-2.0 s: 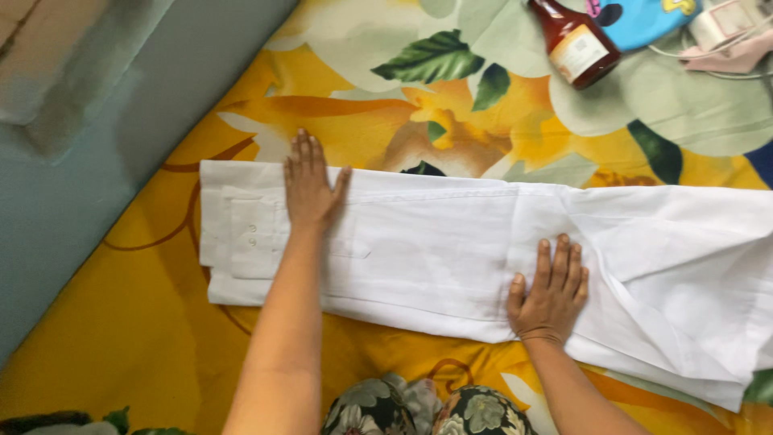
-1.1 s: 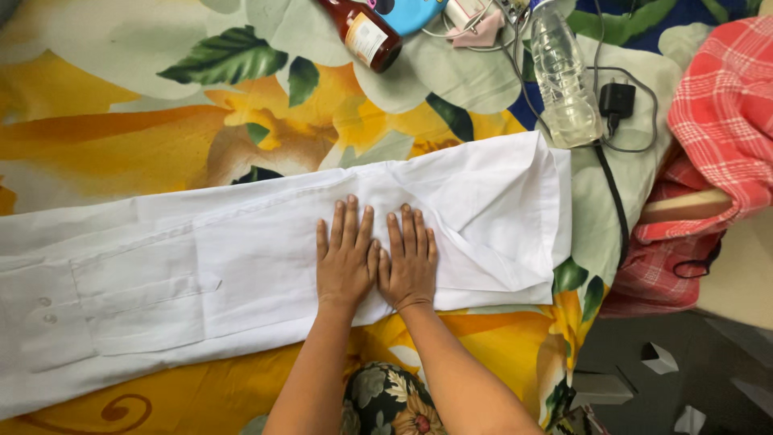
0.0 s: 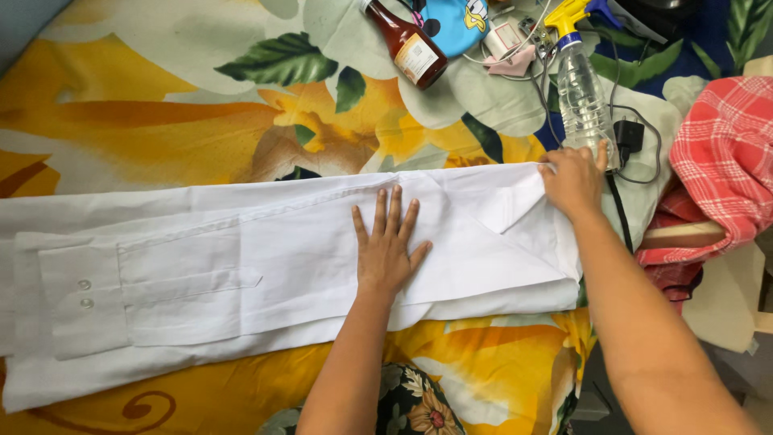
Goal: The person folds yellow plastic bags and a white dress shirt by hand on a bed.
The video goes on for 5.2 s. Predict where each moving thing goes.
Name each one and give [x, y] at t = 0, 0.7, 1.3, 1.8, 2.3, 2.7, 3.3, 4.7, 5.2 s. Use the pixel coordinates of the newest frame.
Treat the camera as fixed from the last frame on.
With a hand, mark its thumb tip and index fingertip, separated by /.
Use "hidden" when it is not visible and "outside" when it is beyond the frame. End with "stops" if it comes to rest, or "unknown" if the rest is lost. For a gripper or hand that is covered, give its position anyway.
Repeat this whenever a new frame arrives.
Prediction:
white dress shirt: [308, 256] [317, 261] [342, 262] [332, 264] [360, 275] [346, 274] [340, 272] [348, 290] [344, 291]
left hand: [430, 245]/[416, 200] [373, 258]/[357, 222] [396, 355]/[388, 299] [332, 330]/[356, 297] [368, 359]/[346, 305] [389, 309]/[374, 276] [370, 317]/[356, 282] [159, 337]/[122, 309] [114, 331]/[83, 337]
right hand: [540, 166]/[545, 160] [455, 236]/[476, 200] [383, 340]/[384, 292] [515, 315]/[507, 279] [474, 318]/[478, 283] [385, 306]/[386, 272] [378, 310]/[382, 272] [374, 324]/[375, 288] [376, 325]/[375, 287]

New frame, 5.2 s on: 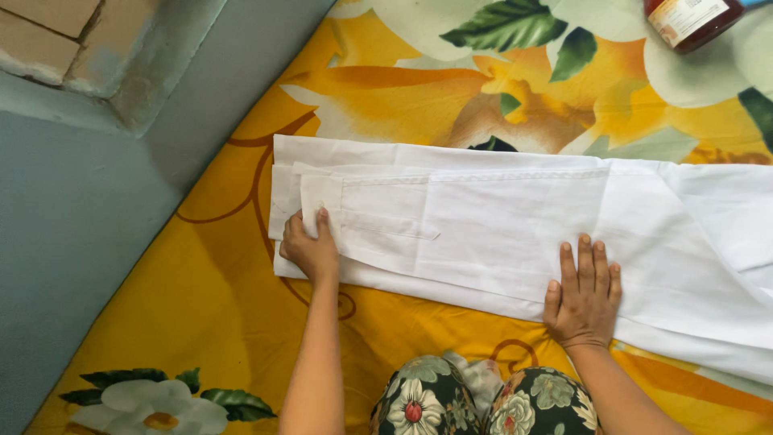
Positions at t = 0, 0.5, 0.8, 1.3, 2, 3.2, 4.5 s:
white dress shirt: [531, 236] [515, 225] [492, 211] [486, 214] [490, 210] [523, 221] [583, 245]
left hand: [324, 210]/[303, 209] [315, 188]/[290, 171] [521, 228]/[520, 190] [522, 225]/[526, 187] [526, 221]/[533, 183] [523, 227]/[529, 188] [395, 259]/[391, 240]
right hand: [554, 282]/[566, 243] [538, 272]/[556, 235] [545, 263]/[563, 223] [550, 264]/[568, 224] outside outside [763, 333]/outside

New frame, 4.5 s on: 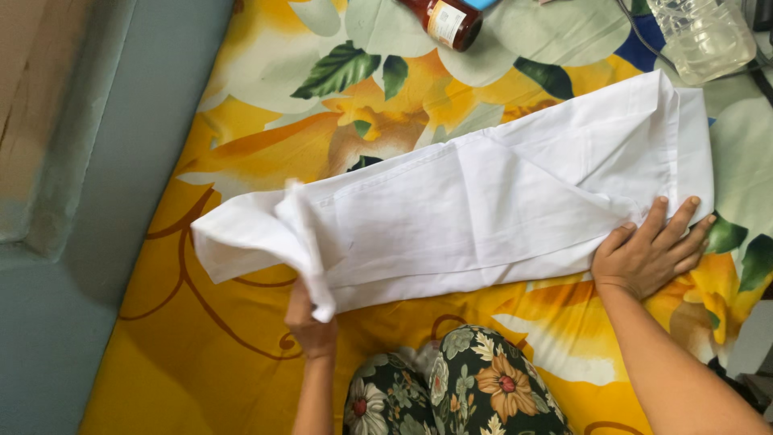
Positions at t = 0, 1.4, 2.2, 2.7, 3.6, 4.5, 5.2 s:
white dress shirt: [465, 211] [511, 202] [502, 205] [498, 207] [501, 209] [419, 231] [468, 205]
left hand: [320, 283]/[309, 267] [373, 225]/[356, 197] [367, 207]/[339, 183] [365, 197]/[315, 185] [356, 252]/[360, 251] [499, 268]/[475, 226] [402, 290]/[378, 251]
right hand: [632, 228]/[658, 206] [628, 230]/[657, 204] [376, 223]/[380, 179] [399, 189]/[432, 148] [428, 218]/[446, 175] [442, 201]/[459, 173] [531, 168]/[541, 149]

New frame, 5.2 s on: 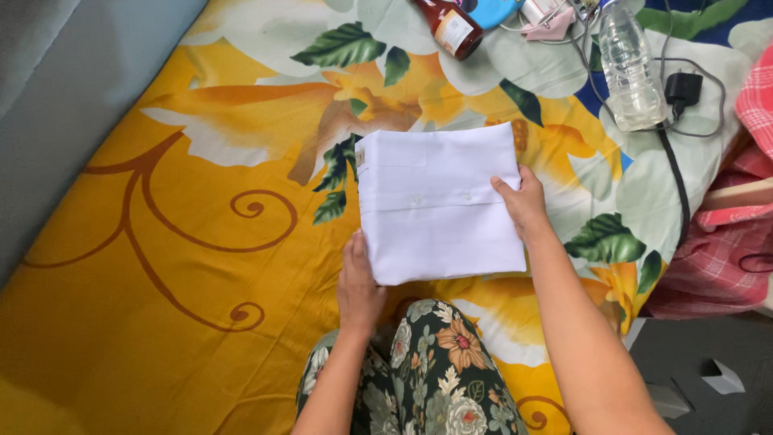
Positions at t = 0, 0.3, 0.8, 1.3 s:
white dress shirt: [441, 203] [435, 204] [425, 202] [417, 197]
left hand: [375, 274]/[359, 232] [352, 284]/[348, 246] [390, 213]/[392, 181] [373, 163]/[339, 144]
right hand: [493, 180]/[501, 166] [490, 180]/[507, 162] [411, 198]/[412, 165] [440, 185]/[468, 153]

